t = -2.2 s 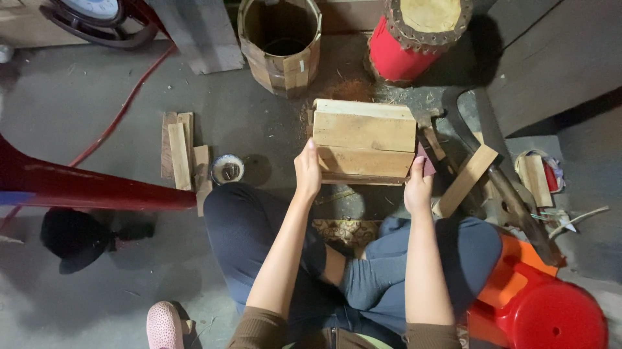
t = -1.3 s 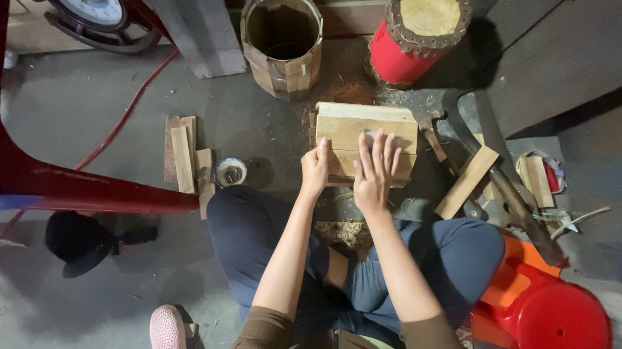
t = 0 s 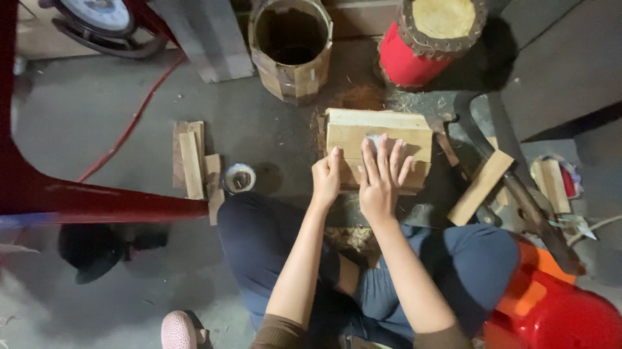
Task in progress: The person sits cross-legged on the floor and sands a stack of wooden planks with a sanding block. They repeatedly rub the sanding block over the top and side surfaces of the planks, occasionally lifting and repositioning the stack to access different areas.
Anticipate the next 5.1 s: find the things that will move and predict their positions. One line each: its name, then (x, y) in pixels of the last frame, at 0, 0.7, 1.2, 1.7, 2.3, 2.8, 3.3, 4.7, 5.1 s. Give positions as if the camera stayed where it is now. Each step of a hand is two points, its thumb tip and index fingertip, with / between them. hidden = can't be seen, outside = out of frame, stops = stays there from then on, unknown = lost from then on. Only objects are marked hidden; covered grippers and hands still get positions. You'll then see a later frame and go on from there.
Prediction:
folded piece of sandpaper: (378, 146) (370, 154) (377, 141) (381, 152) (390, 142) (443, 152) (445, 156) (434, 161) (391, 159)
left hand: (337, 150)/(337, 175) (339, 147)/(340, 172) (340, 149)/(339, 173) (339, 153)/(339, 176) (336, 150)/(337, 173) (334, 151)/(337, 169) (329, 132)/(332, 131) (327, 156)/(335, 160) (326, 160)/(334, 166)
right hand: (357, 167)/(362, 143) (349, 170)/(354, 148) (357, 158)/(363, 136) (361, 171)/(368, 149) (372, 155)/(377, 132) (439, 152)/(439, 147) (438, 149)/(438, 147) (425, 173)/(436, 148) (370, 180)/(373, 144)

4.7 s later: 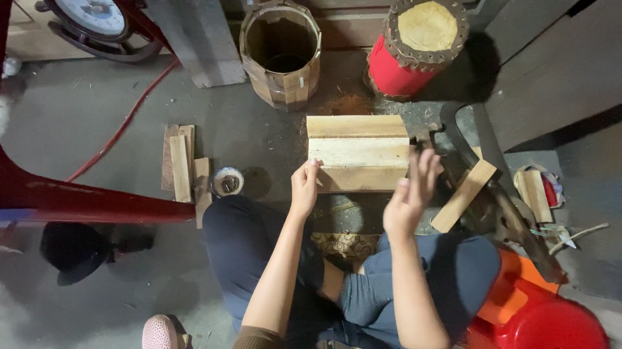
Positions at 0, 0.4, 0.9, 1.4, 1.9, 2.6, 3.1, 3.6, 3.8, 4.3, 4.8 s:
folded piece of sandpaper: (414, 165) (375, 163) (376, 165) (376, 168) (376, 170) (381, 167) (375, 154) stops
left hand: (315, 161)/(324, 165) (314, 165)/(322, 171) (323, 161)/(326, 170) (323, 164)/(326, 175) (323, 167)/(324, 182) (325, 167)/(328, 182) (326, 167)/(328, 181) stops
right hand: (405, 176)/(416, 153) (356, 183)/(357, 149) (352, 181)/(358, 153) (351, 183)/(357, 156) (349, 185)/(357, 158) (360, 181)/(360, 157) (354, 170)/(352, 142) (351, 163)/(352, 137) (350, 169)/(350, 142) stops

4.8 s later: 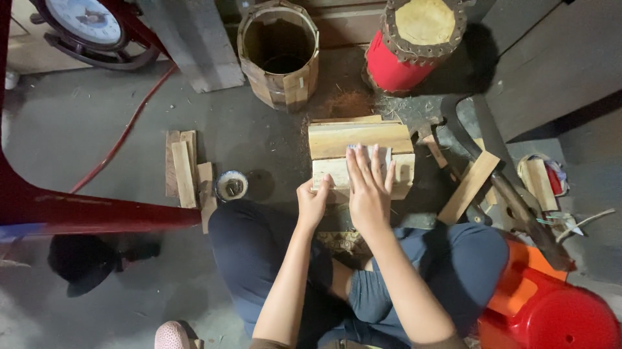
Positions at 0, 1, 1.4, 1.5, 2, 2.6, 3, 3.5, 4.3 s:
folded piece of sandpaper: (371, 160) (412, 141) (421, 150) (423, 149) (415, 170) (368, 170) (356, 165) (350, 170) (356, 168)
left hand: (329, 178)/(332, 191) (320, 180)/(327, 184) (313, 156)/(321, 155) (314, 157)/(323, 153) (311, 183)/(321, 174) (320, 184)/(323, 192) (322, 183)/(326, 191) (323, 184)/(326, 192) (328, 183)/(329, 191)
right hand: (352, 179)/(348, 151) (411, 151)/(416, 142) (414, 153)/(419, 149) (417, 149)/(422, 146) (416, 179)/(415, 168) (351, 189)/(352, 164) (336, 184)/(337, 162) (330, 187)/(329, 166) (345, 187)/(340, 167)

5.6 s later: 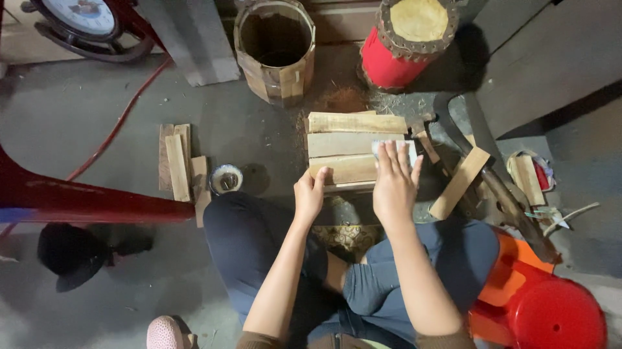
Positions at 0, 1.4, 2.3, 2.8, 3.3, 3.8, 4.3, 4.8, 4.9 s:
folded piece of sandpaper: (395, 153) (409, 160) (415, 160) (409, 160) (370, 166) (366, 167) (363, 176) (391, 164) (400, 159)
left hand: (324, 170)/(325, 177) (309, 156)/(306, 153) (312, 161)/(313, 163) (318, 165)/(308, 152) (314, 171)/(316, 157) (315, 173)/(318, 161) (314, 173)/(316, 162) (315, 178)/(317, 167) (315, 179)/(317, 169)
right hand: (375, 168)/(378, 149) (399, 148)/(404, 147) (403, 149)/(405, 146) (391, 173)/(399, 150) (351, 185)/(349, 162) (338, 185)/(338, 163) (341, 193)/(339, 171) (370, 181)/(370, 158) (376, 171)/(379, 148)

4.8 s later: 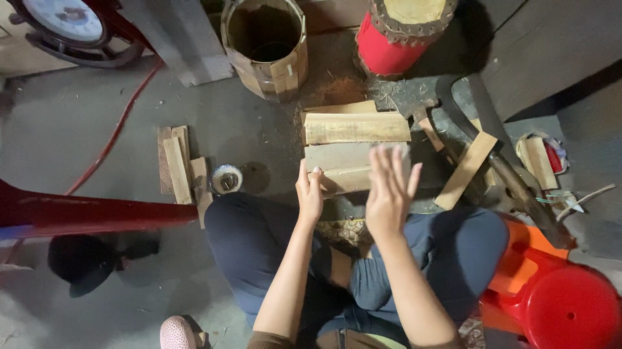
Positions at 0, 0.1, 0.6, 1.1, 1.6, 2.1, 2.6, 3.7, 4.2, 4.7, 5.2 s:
folded piece of sandpaper: (392, 156) (400, 150) (382, 156) (381, 158) (374, 165) (373, 161) (384, 168) (379, 155) (382, 154) (382, 157) (381, 159)
left hand: (315, 172)/(317, 161) (315, 174)/(317, 163) (316, 173)/(319, 161) (315, 173)/(318, 163) (315, 174)/(318, 163) (316, 171)/(319, 160) (316, 169)/(320, 160) (316, 158)/(315, 144) (316, 163)/(316, 150) stops
right hand: (370, 174)/(369, 151) (376, 163)/(378, 140) (353, 171)/(352, 147) (360, 172)/(358, 148) (353, 176)/(348, 152) (351, 175)/(348, 152) (357, 182)/(356, 157) (346, 171)/(351, 145) (346, 167)/(351, 142) (348, 172)/(353, 147) (349, 171)/(351, 148)

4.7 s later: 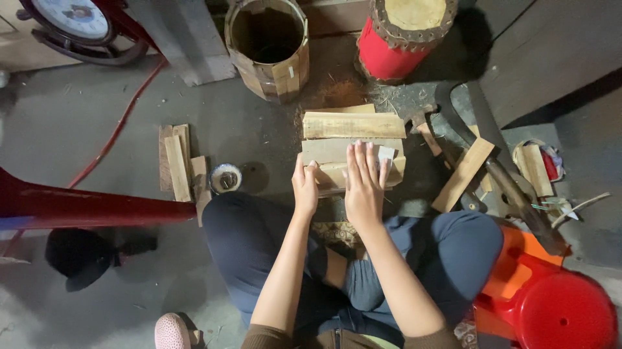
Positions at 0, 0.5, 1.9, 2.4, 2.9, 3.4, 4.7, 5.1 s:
left hand: (312, 164)/(312, 150) (313, 163)/(314, 151) (313, 148)/(313, 144) stops
right hand: (343, 171)/(348, 147) (344, 171)/(346, 147) (345, 166)/(352, 141) (349, 168)/(355, 143) (349, 172)/(355, 147) (351, 173)/(357, 148) (351, 169)/(360, 142) (353, 166)/(364, 140)

